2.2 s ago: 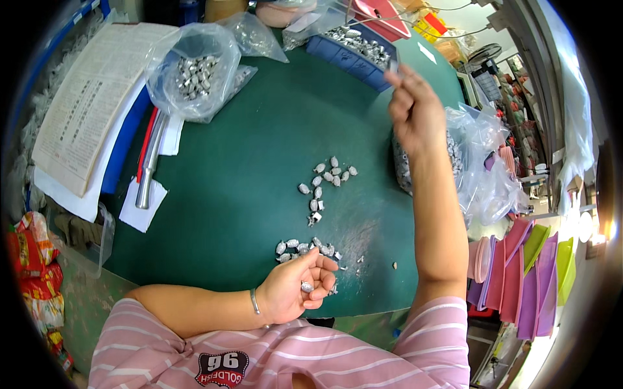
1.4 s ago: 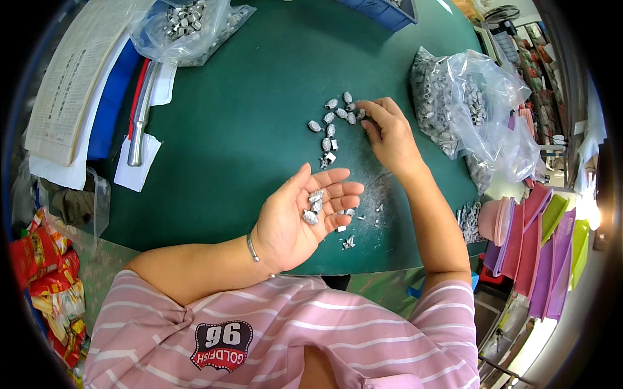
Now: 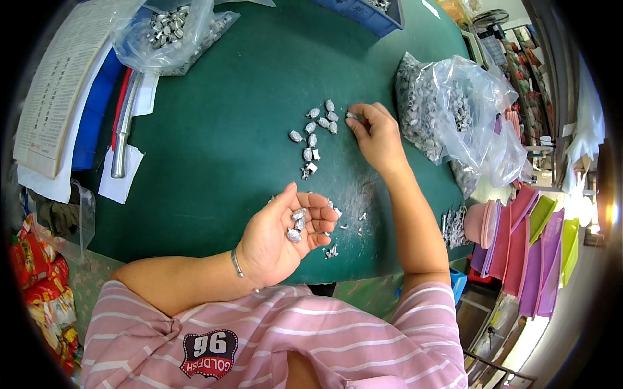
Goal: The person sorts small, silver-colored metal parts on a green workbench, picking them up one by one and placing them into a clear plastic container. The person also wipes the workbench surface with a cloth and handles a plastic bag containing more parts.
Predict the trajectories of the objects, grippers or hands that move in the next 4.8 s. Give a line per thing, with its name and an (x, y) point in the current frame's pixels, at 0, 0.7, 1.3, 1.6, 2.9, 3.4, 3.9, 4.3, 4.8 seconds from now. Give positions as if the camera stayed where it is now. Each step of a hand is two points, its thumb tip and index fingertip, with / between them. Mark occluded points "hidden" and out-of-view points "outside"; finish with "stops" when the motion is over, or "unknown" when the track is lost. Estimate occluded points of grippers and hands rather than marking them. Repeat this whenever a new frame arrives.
oval silver metal part: (351, 116) (369, 142) hidden hidden hidden hidden hidden hidden hidden
oval silver metal part: (333, 127) (333, 127) (332, 127) (346, 135) hidden hidden hidden hidden hidden
oval silver metal part: (332, 117) (332, 117) (332, 117) (332, 117) (333, 126) (351, 140) (356, 141) (350, 145) (347, 139)
right hand: (355, 121)/(358, 114) (380, 139)/(372, 133) (337, 135)/(344, 126) (352, 141)/(350, 130) (334, 130)/(343, 121) (360, 136)/(350, 130) (363, 136)/(353, 129) (362, 133)/(348, 133) (361, 132)/(347, 126)

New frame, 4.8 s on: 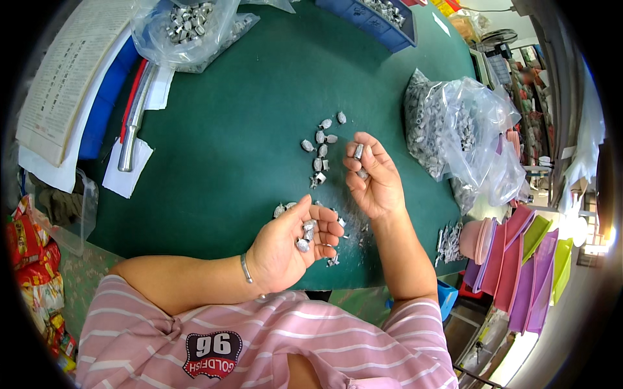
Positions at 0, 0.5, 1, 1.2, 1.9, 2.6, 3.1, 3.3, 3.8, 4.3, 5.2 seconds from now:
handful of silver metal parts: (306, 235) (303, 230) (303, 212) (313, 211) (287, 182) (283, 179) (284, 183) (285, 183) (285, 184) (286, 185) hidden
oval silver metal part: hidden hidden hidden hidden (318, 202) (321, 208) (338, 232) (350, 226) (361, 232) hidden hidden
left hand: (304, 196)/(333, 216) (298, 191)/(330, 209) (280, 162)/(337, 169) (284, 164)/(337, 173) (263, 139)/(307, 133) (259, 134)/(302, 130) (255, 135)/(305, 137) (261, 139)/(304, 137) stops
right hand: (371, 146)/(358, 139) (427, 33)/(416, 28) (371, 169)/(358, 154) (363, 206)/(355, 176) (344, 227)/(350, 220) (323, 217)/(327, 209) (339, 236)/(347, 222) (358, 233)/(359, 219) (358, 238)/(362, 223) (332, 228)/(335, 220) (348, 219)/(350, 212)

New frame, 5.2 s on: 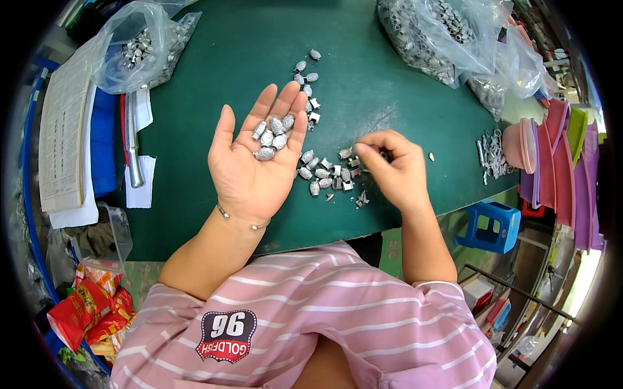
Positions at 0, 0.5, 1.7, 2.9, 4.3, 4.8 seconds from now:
handful of silver metal parts: hidden hidden (271, 137) (241, 140) hidden (242, 148)
oval silver metal part: hidden hidden hidden (325, 180) (346, 174) (346, 142)
right hand: (360, 152)/(361, 145) (354, 163)/(351, 153) (349, 183)/(349, 174) (331, 188)/(332, 179) (360, 169)/(351, 163) (358, 142)/(351, 132)

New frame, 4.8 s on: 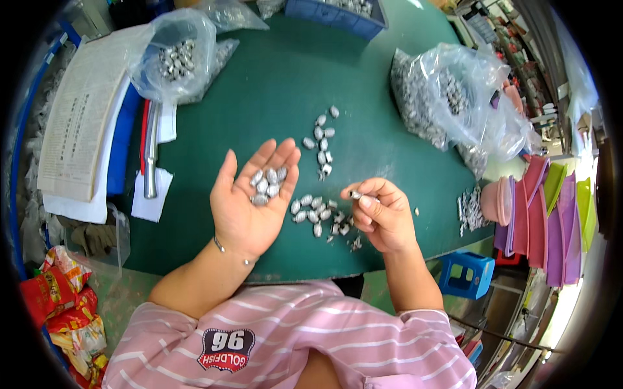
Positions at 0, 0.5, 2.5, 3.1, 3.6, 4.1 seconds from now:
oval silver metal part: (325, 214) (325, 214) (313, 223) (342, 222) hidden hidden
oval silver metal part: (317, 230) (317, 230) (317, 230) (317, 230) (318, 226) (331, 237)
right hand: (365, 196)/(360, 186) (399, 46)/(388, 45) (313, 227)/(315, 220) (354, 219)/(344, 211) (322, 230)/(330, 223) (326, 244)/(332, 231)

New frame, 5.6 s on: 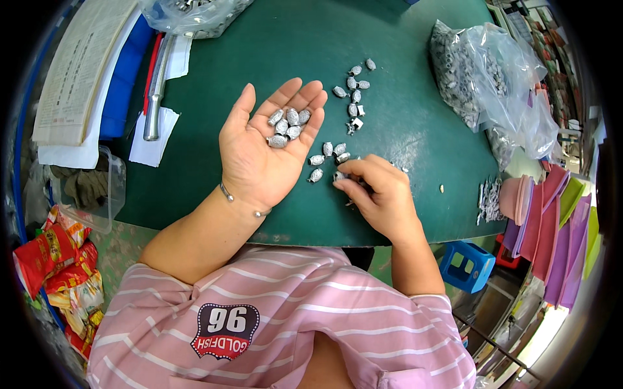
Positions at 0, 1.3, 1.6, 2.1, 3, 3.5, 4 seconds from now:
oval silver metal part: (344, 157) (346, 159) (367, 175) (379, 167) (376, 161) hidden hidden
right hand: (341, 183)/(346, 172) (351, 166)/(354, 155) (369, 182)/(371, 161) (389, 159)/(380, 159) (390, 153)/(384, 156) (362, 152)/(362, 148) (346, 157)/(350, 147)

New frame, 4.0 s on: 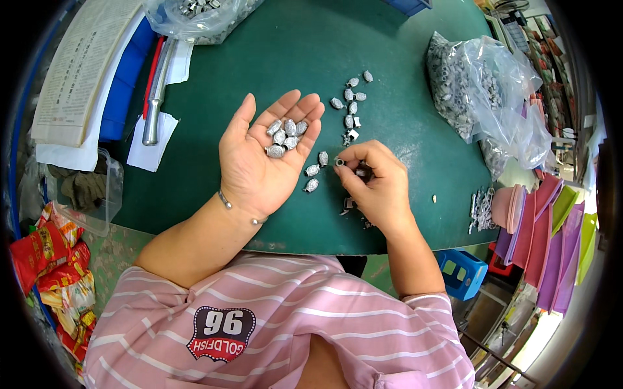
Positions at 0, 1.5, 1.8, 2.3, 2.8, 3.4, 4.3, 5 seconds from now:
handful of silver metal parts: hidden (284, 136) (268, 124) (264, 121) (269, 123) (270, 124) (273, 127) (275, 128)
oval silver metal part: (323, 159) (323, 159) (323, 159) (314, 165) (346, 173) hidden hidden hidden
oval silver metal part: (312, 170) (312, 170) (312, 170) (312, 170) (312, 170) (312, 170) (352, 180) hidden
right hand: (342, 168)/(346, 158) (345, 166)/(350, 161) (347, 157)/(348, 151) (330, 171)/(322, 161) (356, 168)/(344, 160) (349, 175)/(343, 177) (362, 168)/(350, 168) (315, 200)/(316, 189)

